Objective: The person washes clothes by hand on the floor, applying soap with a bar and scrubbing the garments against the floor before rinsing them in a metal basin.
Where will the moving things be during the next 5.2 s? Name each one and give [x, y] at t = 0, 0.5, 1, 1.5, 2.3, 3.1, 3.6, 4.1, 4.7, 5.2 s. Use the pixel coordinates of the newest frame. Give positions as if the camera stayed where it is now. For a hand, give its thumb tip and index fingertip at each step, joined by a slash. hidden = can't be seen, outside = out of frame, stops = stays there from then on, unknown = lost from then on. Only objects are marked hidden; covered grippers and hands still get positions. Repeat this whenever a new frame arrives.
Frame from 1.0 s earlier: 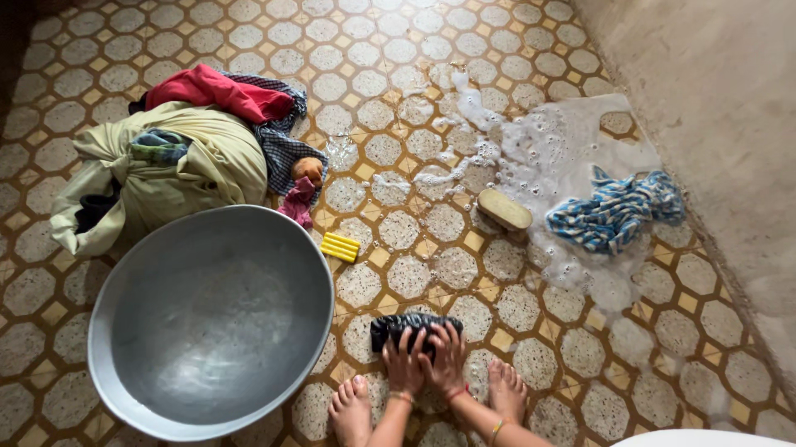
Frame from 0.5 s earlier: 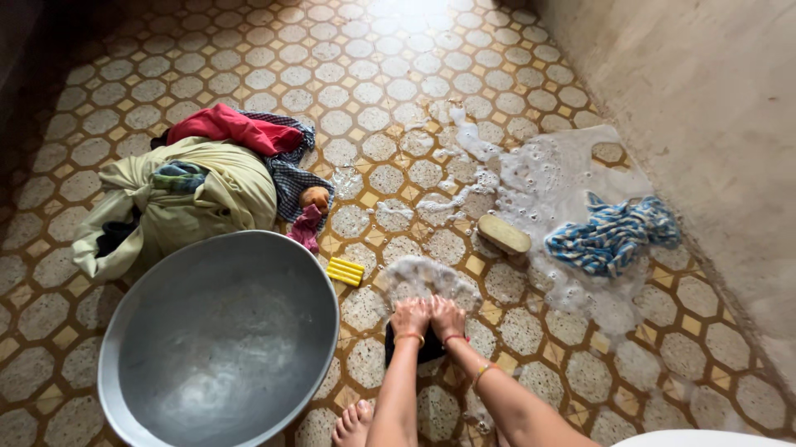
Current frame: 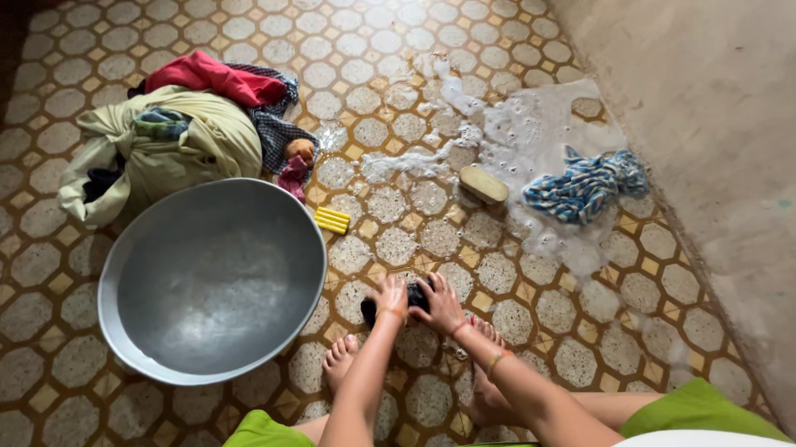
black garment: [408, 299] [411, 317] [413, 303] [417, 295] [410, 272] [445, 247] [435, 267] [429, 98] [417, 212] [414, 229]
left hand: [412, 318]/[406, 277] [419, 332]/[411, 299] [419, 278]/[406, 276] [404, 288]/[392, 274] [398, 266]/[379, 233] [407, 206]/[402, 208] [407, 248]/[394, 231] outside [411, 246]/[399, 246] [310, 212]/[316, 214]
right hand: [410, 311]/[420, 279] [415, 294]/[418, 290] [405, 260]/[416, 253] [439, 297]/[453, 299] [424, 257]/[422, 247] [534, 224]/[531, 211] [509, 234]/[501, 221] [502, 23]/[529, 2] [437, 272]/[431, 262] [430, 302]/[425, 288]

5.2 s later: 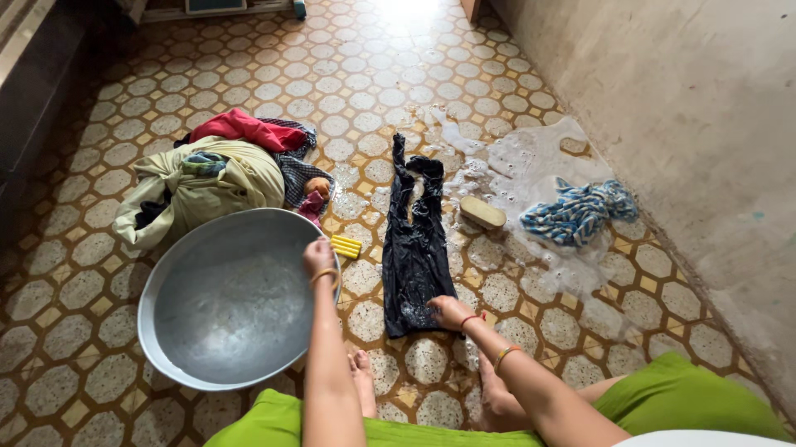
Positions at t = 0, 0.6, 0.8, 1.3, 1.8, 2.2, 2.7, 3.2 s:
beige scrub brush: [483, 212] [483, 212] [483, 212] [483, 212] [483, 212] [483, 212] [466, 199] [434, 237]
left hand: [323, 234]/[328, 237] [249, 312]/[266, 298] [316, 248]/[329, 247] [292, 249]/[290, 241] [385, 245]/[398, 254] [406, 279]/[405, 282] [422, 309]/[418, 283] [440, 341]/[451, 305]
right hand: [430, 315]/[425, 304] [409, 323]/[411, 315] [421, 268]/[415, 276] [429, 258]/[432, 269] [432, 256]/[424, 261] [425, 270]/[429, 272] [454, 215]/[464, 193] [430, 252]/[441, 239]

